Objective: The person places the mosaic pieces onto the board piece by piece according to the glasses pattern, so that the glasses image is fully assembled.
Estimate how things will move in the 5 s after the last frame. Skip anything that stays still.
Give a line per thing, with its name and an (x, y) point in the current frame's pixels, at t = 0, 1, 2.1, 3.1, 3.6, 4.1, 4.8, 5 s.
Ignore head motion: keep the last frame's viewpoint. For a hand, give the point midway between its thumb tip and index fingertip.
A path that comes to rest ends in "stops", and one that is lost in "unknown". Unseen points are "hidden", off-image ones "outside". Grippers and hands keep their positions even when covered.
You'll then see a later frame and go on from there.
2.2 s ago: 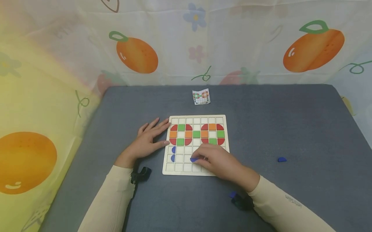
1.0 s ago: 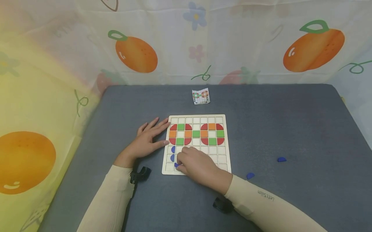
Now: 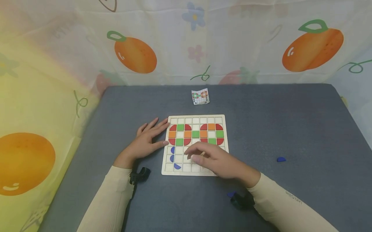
blue semicircle mosaic piece: (231, 194) (231, 194) (230, 194) (224, 174) (224, 173) (224, 162) (222, 150) (222, 151)
right hand: (185, 156) (229, 174) (228, 196) (227, 168) (220, 176) (221, 162) (217, 146) (217, 146)

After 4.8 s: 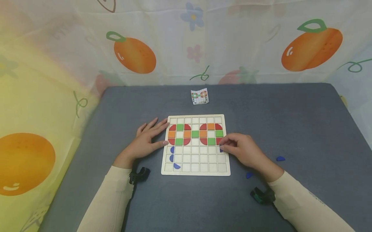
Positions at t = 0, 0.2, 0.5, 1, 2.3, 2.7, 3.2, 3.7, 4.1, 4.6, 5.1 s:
blue semicircle mosaic piece: (249, 175) (249, 175) (249, 175) (249, 175) (249, 175) (249, 176) (244, 167) (237, 164) (232, 161) (226, 158) (223, 158)
right hand: (217, 146) (217, 146) (221, 147) (219, 151) (240, 157) (240, 169) (239, 167) (239, 162) (236, 156) (222, 155) (221, 155)

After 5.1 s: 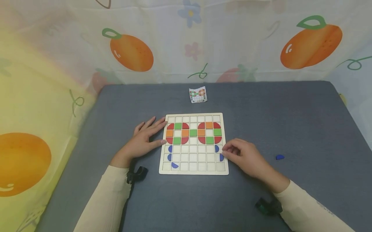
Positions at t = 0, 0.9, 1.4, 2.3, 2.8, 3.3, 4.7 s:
blue semicircle mosaic piece: (280, 157) (280, 157) (280, 157) (280, 157) (271, 154) (263, 151) hidden
right hand: (220, 154) (218, 155) (253, 132) (273, 153) (271, 154) (258, 151) unknown

